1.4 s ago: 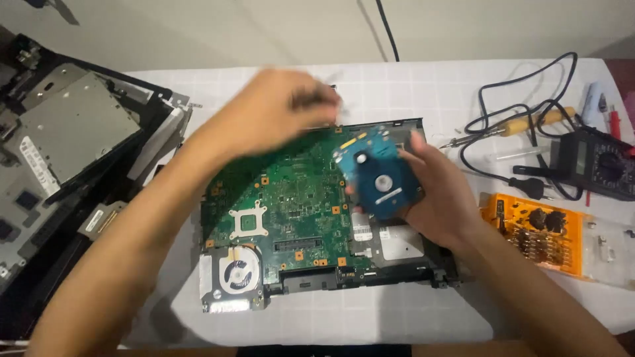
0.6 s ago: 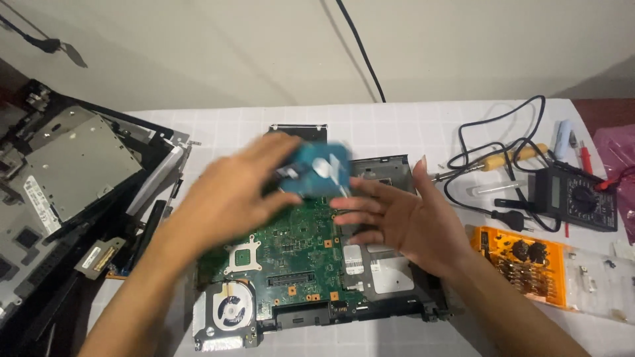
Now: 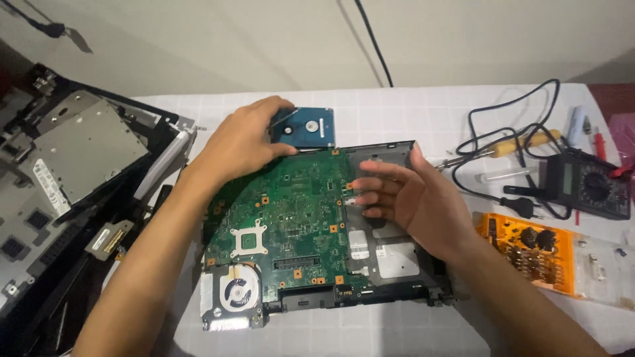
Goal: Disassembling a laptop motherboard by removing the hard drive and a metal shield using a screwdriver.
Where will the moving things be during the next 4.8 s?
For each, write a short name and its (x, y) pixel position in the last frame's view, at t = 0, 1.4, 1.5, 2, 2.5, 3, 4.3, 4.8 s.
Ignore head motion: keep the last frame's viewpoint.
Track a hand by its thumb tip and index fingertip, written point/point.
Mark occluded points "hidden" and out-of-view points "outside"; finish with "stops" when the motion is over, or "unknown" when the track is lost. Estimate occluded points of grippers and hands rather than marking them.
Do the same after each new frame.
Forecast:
blue-handled screwdriver: hidden (302, 262) (297, 248) (358, 195) (365, 188) (360, 189) (204, 162) (208, 154)
left hand: (293, 153)/(290, 110) (235, 209)/(328, 195) (226, 212)/(325, 209) (264, 189)/(267, 165) (281, 198)/(281, 187) (291, 190)/(299, 187) (175, 150)/(193, 159) (204, 151)/(215, 163)
right hand: (417, 149)/(362, 170) (347, 286)/(321, 254) (351, 295)/(320, 249) (367, 218)/(355, 197) (394, 187)/(376, 183) (405, 174)/(359, 174) (415, 163)/(384, 176) (389, 170)/(367, 173)

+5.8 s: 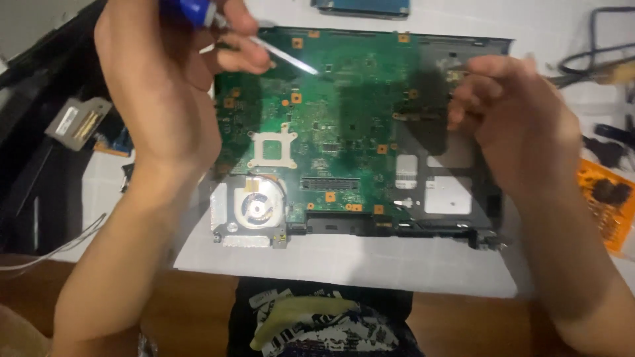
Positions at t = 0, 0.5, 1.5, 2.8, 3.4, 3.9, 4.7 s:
blue-handled screwdriver: (203, 14) outside outside (467, 139) (462, 142) (477, 141) (471, 143)
left hand: outside outside outside (245, 74)/(240, 21) (206, 52)/(199, 55) (170, 69)/(189, 51) (214, 73)/(220, 87)
right hand: (528, 69)/(474, 72) (526, 71)/(473, 80) (532, 73)/(491, 74) (467, 90)/(439, 111) (461, 90)/(431, 99) (473, 88)/(445, 96) (469, 89)/(446, 92)

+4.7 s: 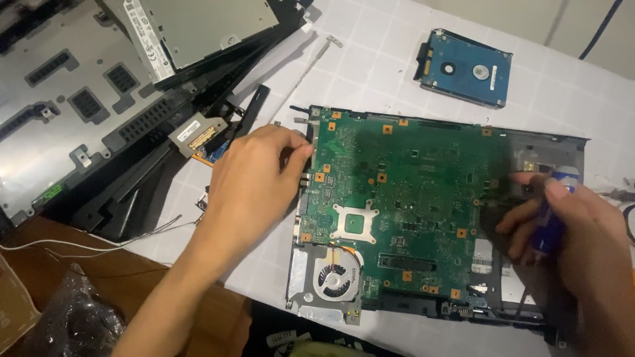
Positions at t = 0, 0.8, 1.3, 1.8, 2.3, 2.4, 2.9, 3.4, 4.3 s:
blue hard drive: (468, 69) (468, 69) (468, 69) (468, 69) (468, 69) (468, 69) (468, 69) (468, 69) (469, 54)
blue-handled screwdriver: (547, 234) (543, 237) (543, 234) (550, 229) (552, 207) (549, 206) (571, 163) outside (569, 290)
laptop base with green motherboard: (437, 214) (437, 214) (436, 217) (440, 224) (435, 213) (433, 213) (418, 216) (432, 212) (455, 224)
left hand: (304, 147)/(304, 158) (306, 142)/(305, 148) (310, 156)/(313, 164) (311, 176)/(319, 178) (287, 183)/(290, 185) (268, 173)/(277, 151) (249, 215)/(248, 199) (288, 197)/(283, 175) (432, 99)/(448, 17)
right hand: (547, 183)/(515, 177) (544, 185)/(515, 181) (548, 187)/(511, 182) (546, 184)/(519, 173) (547, 163)/(520, 160) (546, 160)/(517, 159) (566, 110)/(525, 123) outside/(580, 256) (539, 282)/(554, 320)

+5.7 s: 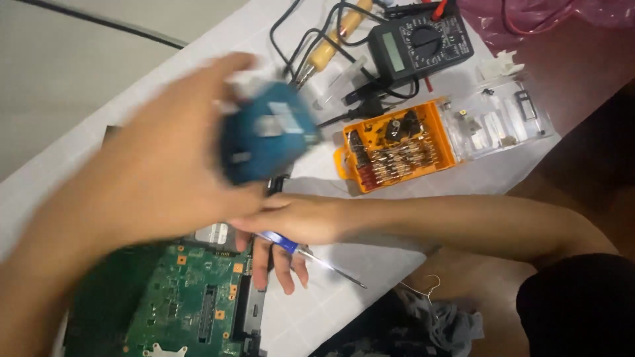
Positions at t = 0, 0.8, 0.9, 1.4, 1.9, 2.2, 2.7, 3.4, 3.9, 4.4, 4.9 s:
blue hard drive: (266, 134) (42, 242) outside outside outside stops
blue-handled screwdriver: (286, 243) (356, 226) (386, 204) (270, 208) (325, 230) (318, 235) (267, 186) (196, 181) (180, 230) (173, 247) (175, 309)
laptop base with green motherboard: (174, 268) (174, 268) (174, 268) (174, 268) (167, 285) (176, 279) (155, 257) (146, 229) (161, 226) stops
left hand: (260, 208)/(249, 66) (30, 332)/outside outside outside outside/(25, 340) (101, 304)/(64, 283) (69, 299)/(51, 284) (89, 287)/(78, 311) (35, 324)/(37, 301) outside outside
right hand: (229, 219)/(244, 249) (308, 210)/(331, 230) (356, 169)/(365, 232) (224, 186)/(265, 210) (284, 186)/(287, 205) (302, 171)/(298, 218) (249, 128)/(246, 172) (167, 137)/(174, 168) (154, 199)/(160, 219) (179, 254)/(163, 252) (203, 346)/(188, 334)

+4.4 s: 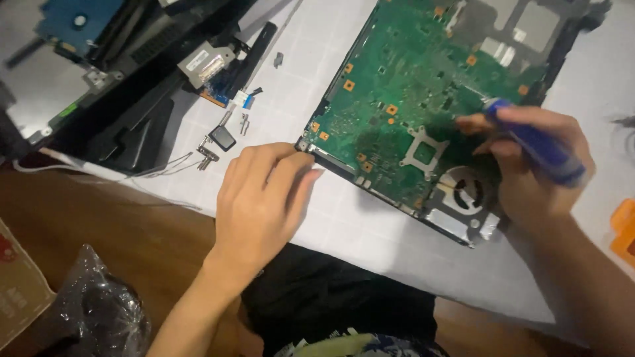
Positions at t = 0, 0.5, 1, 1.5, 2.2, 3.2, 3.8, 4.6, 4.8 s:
blue-handled screwdriver: (516, 127) (439, 165) (437, 166) (437, 163) (433, 182) (477, 152) (479, 142) stops
laptop base with green motherboard: (442, 94) (442, 94) (442, 94) (442, 94) (438, 87) (449, 82) (472, 82) stops
left hand: (313, 167)/(305, 162) (297, 157)/(305, 159) (303, 149)/(310, 150) (330, 162)/(327, 159) (331, 168)/(330, 149) (397, 209)/(394, 191) (403, 199)/(405, 191) (379, 176)/(368, 177) (375, 170)/(365, 173)
right hand: (498, 135)/(503, 121) (413, 210)/(426, 192) (408, 217)/(424, 196) (410, 216)/(424, 190) (400, 222)/(428, 214) (439, 228)/(469, 190) (439, 217)/(470, 180) stops

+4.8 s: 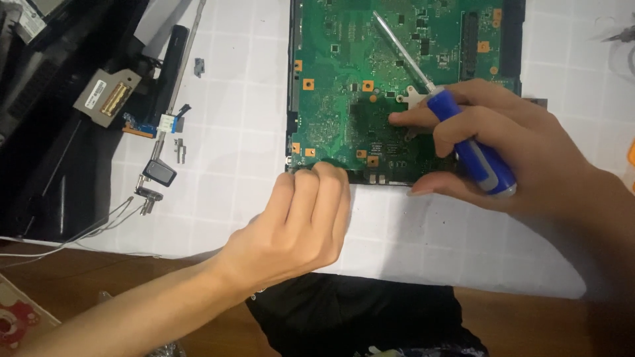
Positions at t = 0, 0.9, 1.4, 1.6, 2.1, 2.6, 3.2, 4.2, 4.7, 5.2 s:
blue-handled screwdriver: (446, 109) (427, 133) (426, 132) (424, 134) (426, 131) (370, 99) (363, 104) (364, 112) (375, 101) (389, 103)
laptop base with green motherboard: (407, 44) (407, 44) (407, 44) (407, 44) (407, 44) (407, 44) (407, 44) (407, 44) (403, 18) (422, 16)
left hand: (326, 171)/(319, 176) (351, 197)/(353, 190) (332, 176)/(347, 204) (332, 176)/(342, 208) (334, 175)/(334, 211) (333, 182)/(327, 209) (337, 196)/(329, 195) (336, 203)/(325, 209) (350, 206)/(340, 214) (368, 179)/(350, 211)
right hand: (419, 205)/(443, 154) (404, 203)/(431, 173) (403, 199)/(427, 175) (403, 199)/(429, 181) (401, 203)/(428, 176) (345, 190)/(367, 155) (344, 182)/(365, 150) (369, 154)/(374, 157) (390, 130)/(387, 154) (400, 132)/(408, 165)

